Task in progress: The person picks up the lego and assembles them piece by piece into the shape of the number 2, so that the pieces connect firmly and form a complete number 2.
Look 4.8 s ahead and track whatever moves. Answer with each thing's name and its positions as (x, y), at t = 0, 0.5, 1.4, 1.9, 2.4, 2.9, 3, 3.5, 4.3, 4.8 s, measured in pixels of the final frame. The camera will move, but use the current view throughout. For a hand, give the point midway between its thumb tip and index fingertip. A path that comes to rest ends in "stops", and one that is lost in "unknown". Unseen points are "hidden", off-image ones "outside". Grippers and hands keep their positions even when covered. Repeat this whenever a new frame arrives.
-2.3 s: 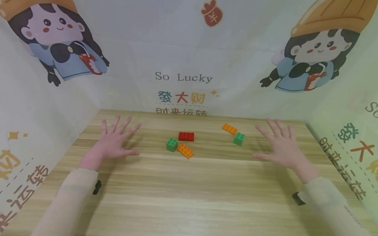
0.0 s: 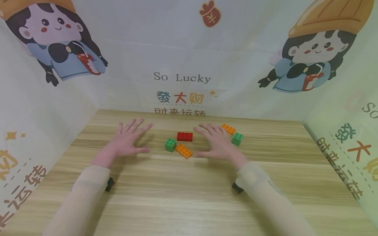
flat orange lego plate: (184, 151) (184, 151) (184, 151) (185, 152) (190, 154) (194, 157) (195, 158) (198, 163) (201, 166) (200, 166)
left hand: (149, 135) (152, 136) (159, 136) (161, 138) (164, 140) (167, 139) unknown
right hand: (189, 140) (182, 145) (180, 150) (182, 151) (188, 152) (193, 155) (194, 155) (197, 159) (200, 163) (199, 163)

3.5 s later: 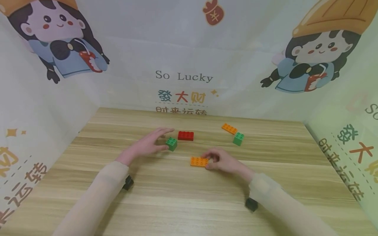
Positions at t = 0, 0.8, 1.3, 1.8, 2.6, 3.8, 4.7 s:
green square lego brick: (172, 144) (171, 144) (171, 144) (173, 144) (175, 146) (189, 154) (193, 158)
left hand: (169, 137) (168, 140) (168, 141) (169, 142) (172, 143) (185, 150) (190, 155)

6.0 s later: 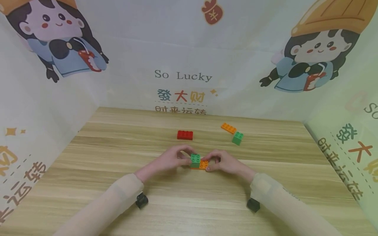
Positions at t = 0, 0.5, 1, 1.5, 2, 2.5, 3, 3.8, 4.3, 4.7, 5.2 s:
left hand: (190, 155) (190, 156) (190, 156) (190, 155) (190, 155) (190, 155) (189, 155) (190, 155) (190, 155) (188, 149) (184, 138)

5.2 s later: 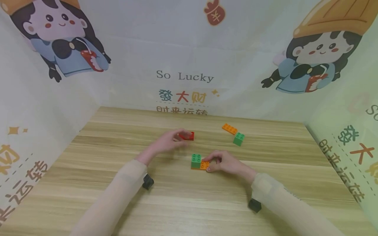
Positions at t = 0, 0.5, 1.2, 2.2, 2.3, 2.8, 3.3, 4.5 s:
red rectangular lego brick: (187, 136) (187, 136) (186, 136) (187, 136) (188, 136) (195, 139) (199, 145) (200, 154)
left hand: (185, 138) (184, 132) (183, 134) (182, 134) (183, 134) (189, 138) (191, 142) (194, 151)

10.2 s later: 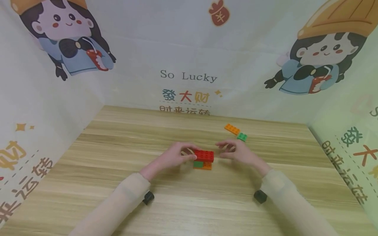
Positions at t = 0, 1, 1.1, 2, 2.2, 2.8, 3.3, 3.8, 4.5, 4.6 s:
green square lego brick: (242, 138) (242, 138) (242, 138) (241, 138) (241, 137) (239, 136) (232, 132) (227, 129) (218, 134) (217, 136)
right hand: (211, 148) (232, 133) (232, 133) (234, 135) (234, 134) (231, 133) (225, 129) (220, 127) (212, 132) (211, 133)

